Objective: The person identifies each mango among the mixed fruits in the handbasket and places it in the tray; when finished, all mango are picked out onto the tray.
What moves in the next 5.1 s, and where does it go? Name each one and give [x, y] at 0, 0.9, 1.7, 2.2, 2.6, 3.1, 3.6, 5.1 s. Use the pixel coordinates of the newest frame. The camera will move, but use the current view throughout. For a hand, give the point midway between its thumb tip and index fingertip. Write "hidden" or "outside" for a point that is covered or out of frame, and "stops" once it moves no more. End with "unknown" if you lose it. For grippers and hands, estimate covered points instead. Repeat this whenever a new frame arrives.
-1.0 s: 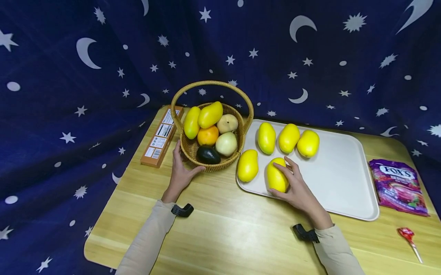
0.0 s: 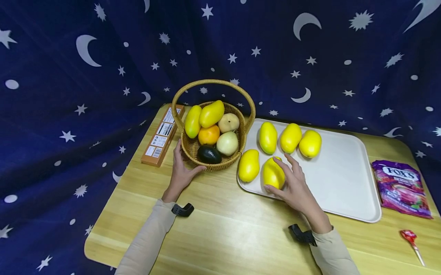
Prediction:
yellow mango: [274, 174] [270, 166] stops
yellow mango: [212, 113] [212, 113] [210, 113] [210, 116] [215, 121] [223, 132] [238, 141] [304, 172]
right hand: [274, 175] [218, 130] [207, 115] [208, 118] [214, 126] [223, 139] [240, 151] [307, 182]

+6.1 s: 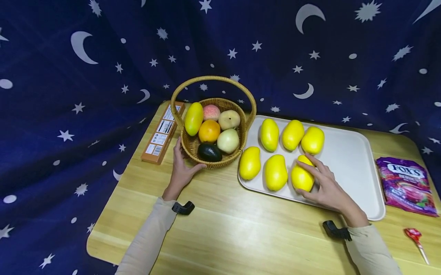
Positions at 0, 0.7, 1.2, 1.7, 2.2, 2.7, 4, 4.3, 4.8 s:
yellow mango: [194, 119] [194, 119] [194, 119] [194, 119] [194, 119] [193, 119] [197, 120] [205, 125] [219, 135]
right hand: [304, 180] [290, 173] [251, 161] [227, 144] [201, 127] [191, 125] [196, 129] [206, 134] [221, 146]

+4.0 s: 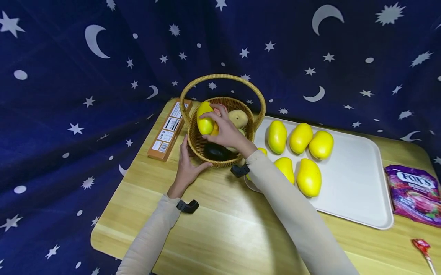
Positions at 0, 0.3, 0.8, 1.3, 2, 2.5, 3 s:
yellow mango: [205, 118] [214, 124] [228, 135] [250, 141] [288, 150] [339, 170] [357, 187]
right hand: [205, 127] [214, 133] [229, 146] [253, 156] [293, 167] [344, 184] [361, 202]

